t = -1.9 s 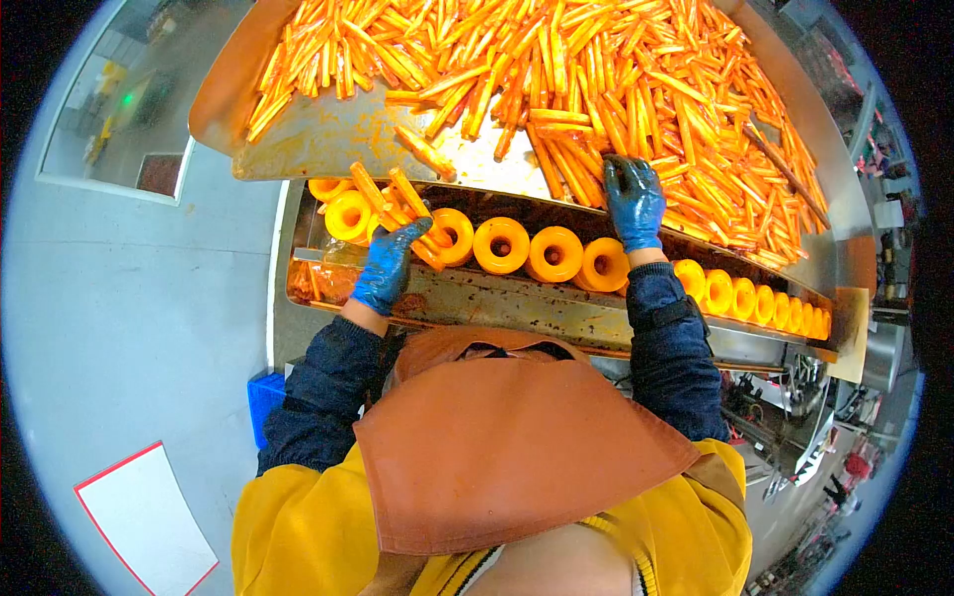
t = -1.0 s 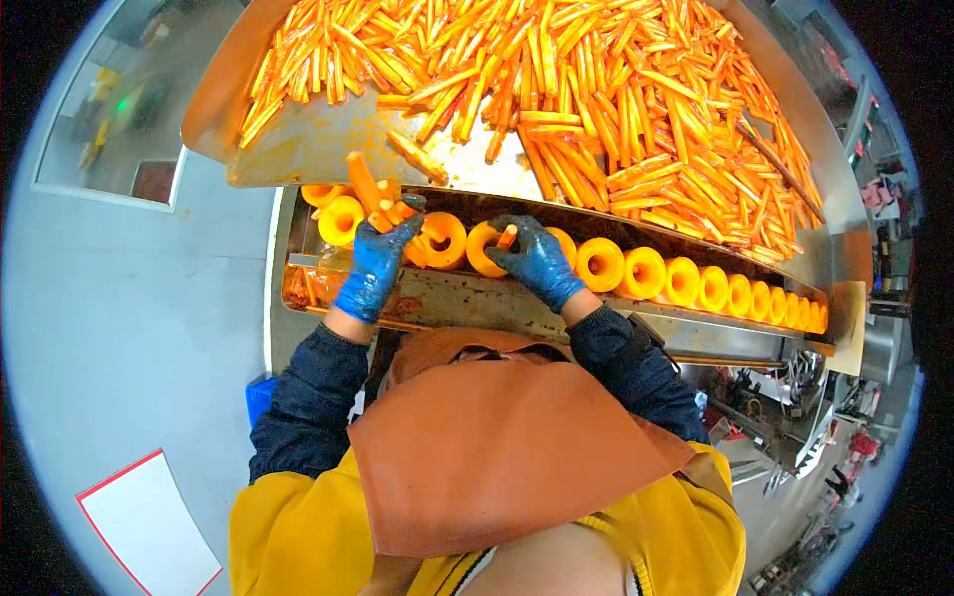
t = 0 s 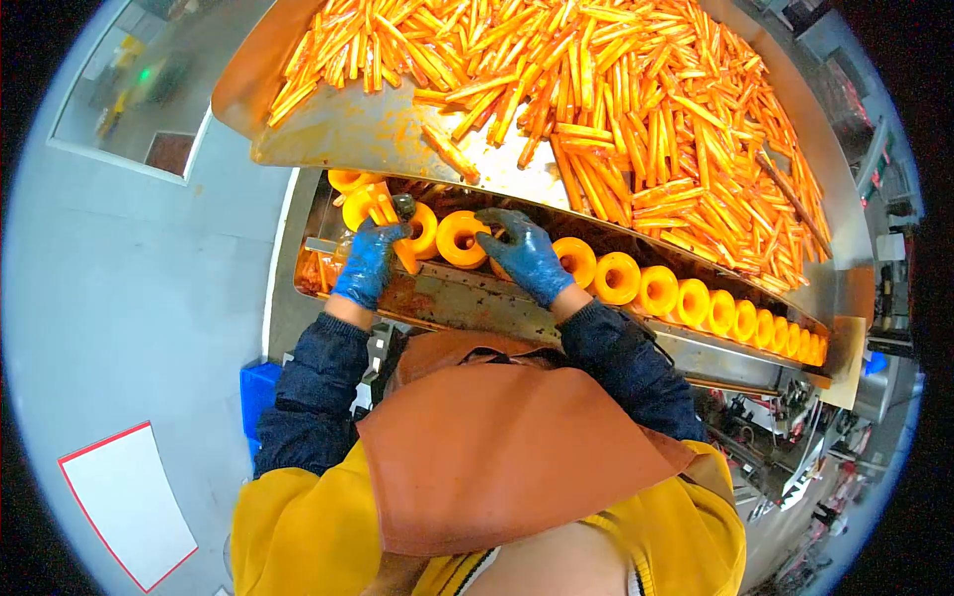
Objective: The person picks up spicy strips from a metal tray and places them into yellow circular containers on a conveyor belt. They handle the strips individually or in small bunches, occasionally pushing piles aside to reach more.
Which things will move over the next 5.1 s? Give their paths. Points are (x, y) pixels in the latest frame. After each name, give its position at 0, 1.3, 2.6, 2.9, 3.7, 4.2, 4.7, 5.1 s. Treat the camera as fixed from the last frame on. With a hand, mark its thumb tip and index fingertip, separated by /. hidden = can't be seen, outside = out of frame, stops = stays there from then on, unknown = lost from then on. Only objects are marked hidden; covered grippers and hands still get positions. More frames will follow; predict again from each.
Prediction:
bunch of orange spicy strips: (391, 226) (382, 207) hidden hidden hidden hidden hidden hidden
bunch of orange spicy strips: hidden hidden (650, 188) (646, 192) (583, 242) (521, 218) (482, 213) (462, 224)
left hand: (406, 227)/(406, 205) (407, 207)/(407, 186) (460, 156)/(460, 138) (463, 150)/(456, 125) stops
right hand: (481, 239)/(485, 216) (507, 248)/(513, 232) (662, 198)/(659, 185) (659, 203)/(660, 186) (566, 248)/(565, 237) (506, 226)/(507, 223) (470, 221)/(475, 207) (439, 229)/(445, 213)

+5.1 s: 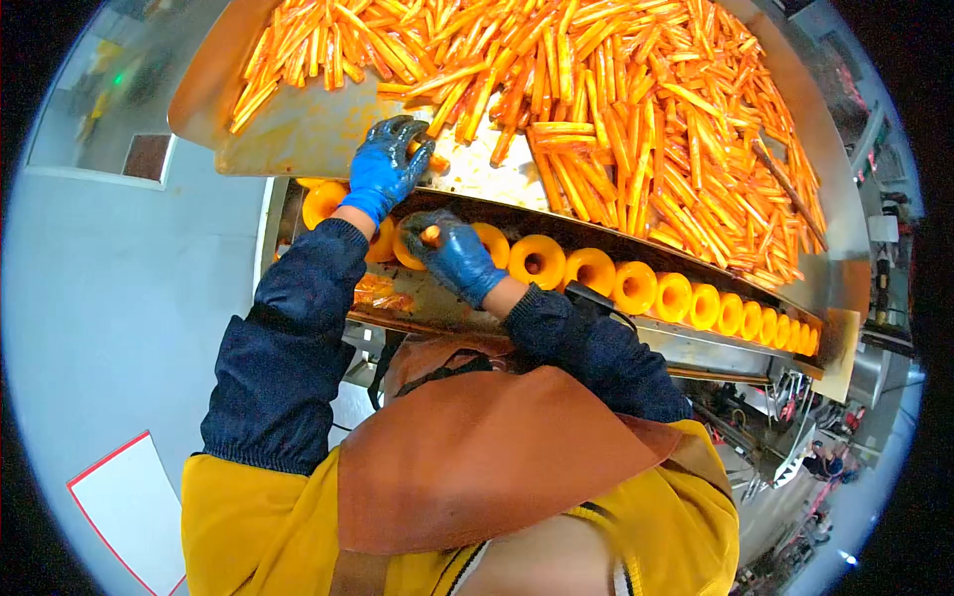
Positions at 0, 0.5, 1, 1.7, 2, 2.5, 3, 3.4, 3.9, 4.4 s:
bunch of orange spicy strips: (563, 131) (584, 108) (561, 136) (483, 215) (478, 211) hidden hidden hidden hidden hidden
bunch of orange spicy strips: hidden hidden hidden (552, 177) (552, 177) (552, 177) (546, 155) (512, 191) (492, 202) (480, 209)
right hand: (406, 242)/(412, 222) (578, 118)/(587, 105) (566, 160)/(574, 145) (446, 228)/(443, 207) (447, 216)/(445, 209) (468, 225)/(467, 204) (543, 173)/(558, 157) (487, 191)/(494, 172) (467, 198)/(465, 185) (447, 218)/(443, 204)

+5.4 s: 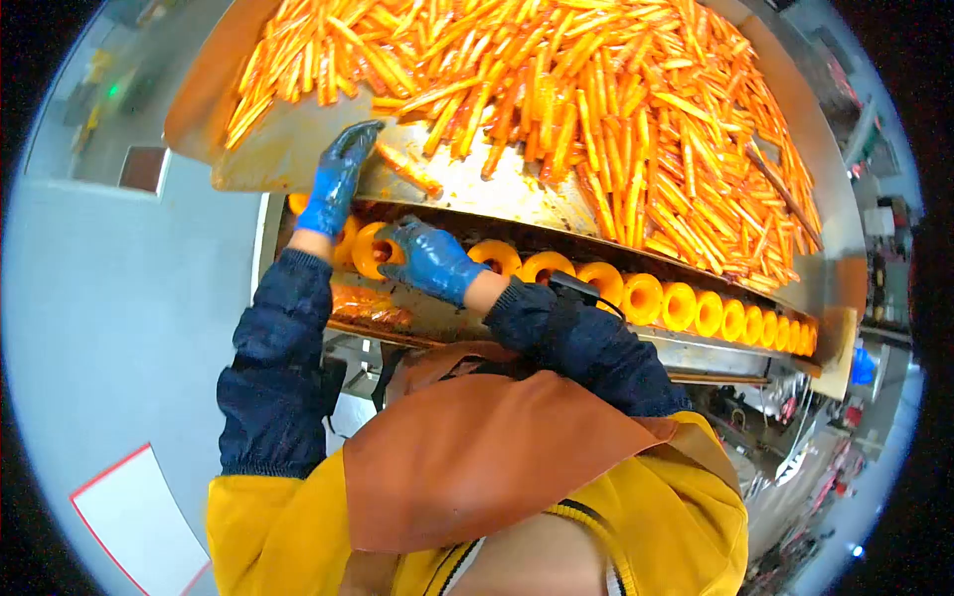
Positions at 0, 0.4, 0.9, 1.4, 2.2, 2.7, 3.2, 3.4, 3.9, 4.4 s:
pile of orange spicy strips: (604, 171) (604, 171) (620, 192) (567, 179) stops
bunch of orange spicy strips: hidden hidden hidden (700, 168) (711, 198) (660, 196) (619, 264) (651, 256) (562, 271) (596, 268)
left hand: (377, 143)/(376, 125) (497, 184)/(515, 122) (586, 184)/(621, 184) (504, 182)/(538, 157) (484, 168)/(488, 149) stops
right hand: (389, 252)/(388, 235) (681, 222)/(693, 205) (671, 224)/(685, 191) (698, 189)/(712, 171) (698, 208)/(713, 197) (660, 224)/(656, 195) (599, 273)/(597, 258) (624, 250)/(625, 240) (576, 281)/(580, 250) (607, 278)/(611, 241)

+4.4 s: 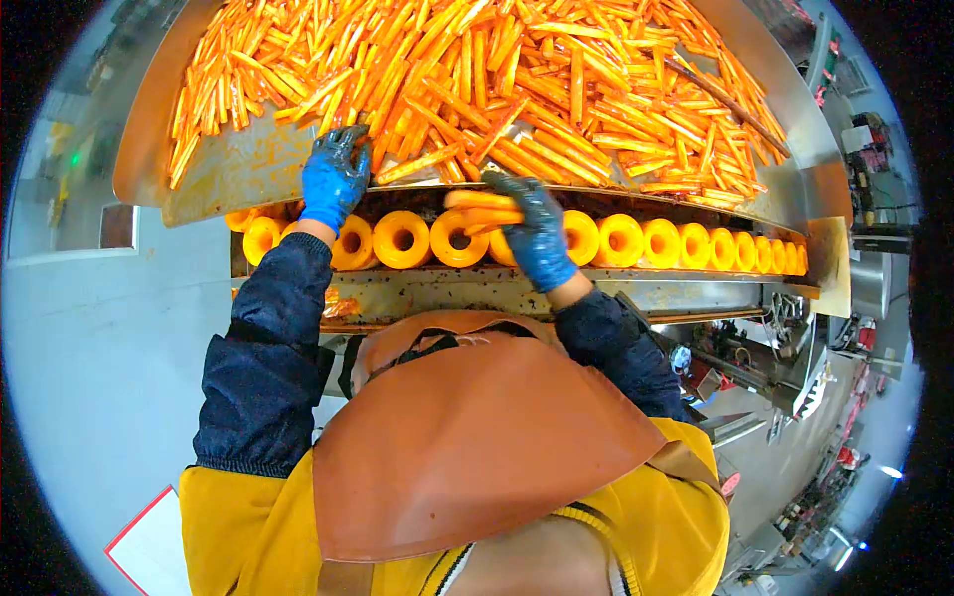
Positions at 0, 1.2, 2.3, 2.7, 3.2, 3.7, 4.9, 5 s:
bunch of orange spicy strips: (556, 159) (556, 159) (502, 200) (491, 200) (563, 212) (620, 209) hidden hidden
single orange spicy strip: hidden hidden (461, 202) (437, 237) (437, 237) (526, 247) hidden hidden
left hand: (367, 146)/(365, 129) (364, 145)/(363, 129) (364, 146)/(364, 129) (364, 147)/(363, 129) (364, 146)/(363, 129) (513, 265)/(538, 254) (403, 153)/(383, 104) (420, 157)/(408, 93)
right hand: (504, 219)/(491, 178) (458, 198)/(472, 180) (472, 207)/(474, 191) (459, 211)/(458, 193) (538, 223)/(541, 206) (597, 200)/(598, 186) (492, 139)/(512, 131) (477, 144)/(493, 136)

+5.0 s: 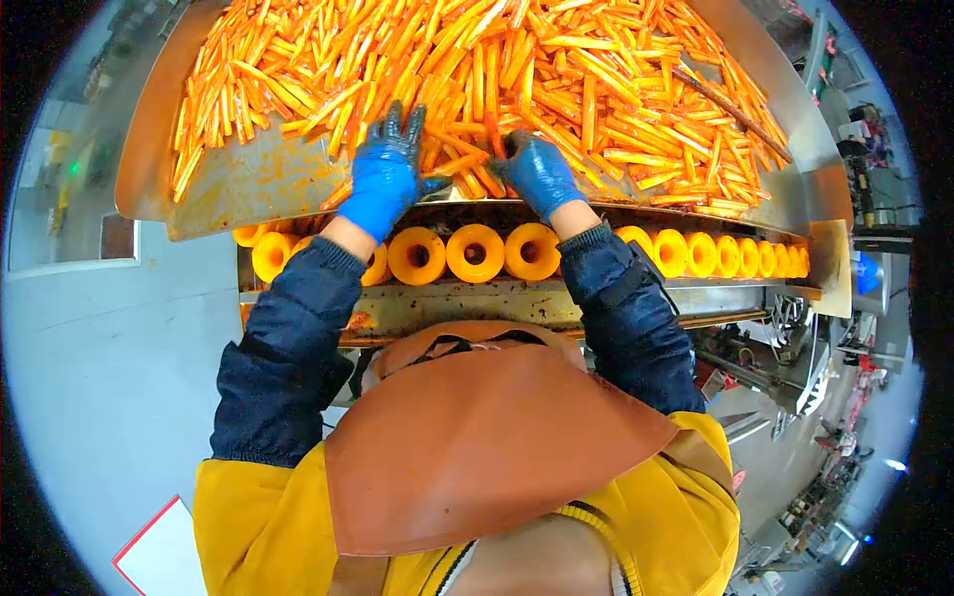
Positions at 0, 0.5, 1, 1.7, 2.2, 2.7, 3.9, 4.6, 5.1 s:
bunch of orange spicy strips: (501, 145) (489, 130) (513, 229) hidden hidden hidden hidden hidden hidden
bunch of orange spicy strips: hidden (401, 124) (354, 130) (412, 241) (446, 264) (417, 249) hidden hidden hidden
bunch of orange spicy strips: hidden hidden hidden hidden hidden hidden (543, 147) (558, 147) (473, 230)
bunch of orange spicy strips: hidden hidden hidden hidden hidden hidden (346, 182) (417, 132) (334, 185)
left hand: (435, 173)/(423, 108) (419, 130)/(399, 95) (360, 123)/(360, 111) (431, 251)/(435, 228) (448, 294)/(454, 260) (435, 245)/(438, 227) (336, 185)/(329, 162) (427, 145)/(410, 122) (343, 179)/(351, 166)
right hand: (493, 160)/(508, 151) (487, 152)/(498, 142) (502, 224)/(507, 211) (428, 239)/(436, 217) (448, 254)/(443, 237) (495, 253)/(502, 220) (562, 162)/(562, 151) (560, 161)/(566, 145) (461, 230)/(460, 218)

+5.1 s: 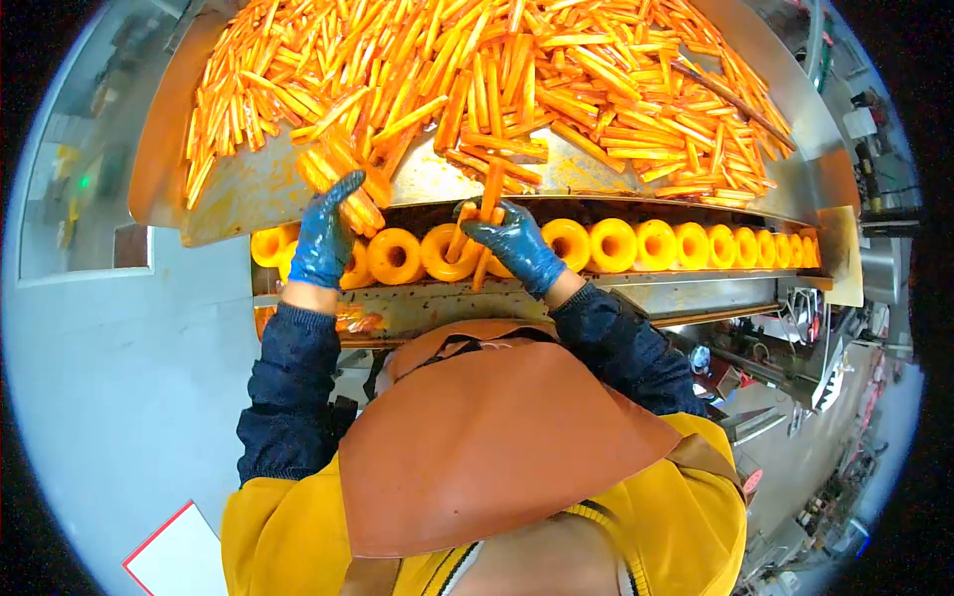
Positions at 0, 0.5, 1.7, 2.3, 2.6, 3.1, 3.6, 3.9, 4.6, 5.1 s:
bunch of orange spicy strips: (480, 226) (435, 243) hidden hidden hidden hidden hidden hidden hidden hidden
bunch of orange spicy strips: (343, 186) (336, 251) (324, 254) (295, 264) (289, 259) (297, 257) (318, 263) (328, 251) hidden hidden
bunch of orange spicy strips: hidden hidden hidden hidden hidden (406, 152) (406, 152) (406, 152) (393, 112) (327, 176)
bunch of orange spicy strips: hidden (495, 164) (495, 164) (495, 164) (495, 164) (495, 164) (495, 164) (495, 164) (478, 159) (514, 153)
left hand: (351, 180)/(359, 168) (356, 251)/(352, 237) (329, 251)/(322, 243) (292, 254)/(291, 237) (296, 257)/(294, 243) (312, 256)/(311, 249) (343, 261)/(334, 244) (330, 262)/(323, 243) (420, 138)/(398, 115) (334, 180)/(348, 180)
right hand: (467, 226)/(466, 215) (427, 241)/(425, 223) (412, 247)/(414, 219) (491, 227)/(489, 210) (552, 183)/(548, 171) (544, 185)/(541, 174) (551, 188)/(547, 177) (532, 184)/(529, 175) (494, 174)/(494, 154) (505, 174)/(514, 142)

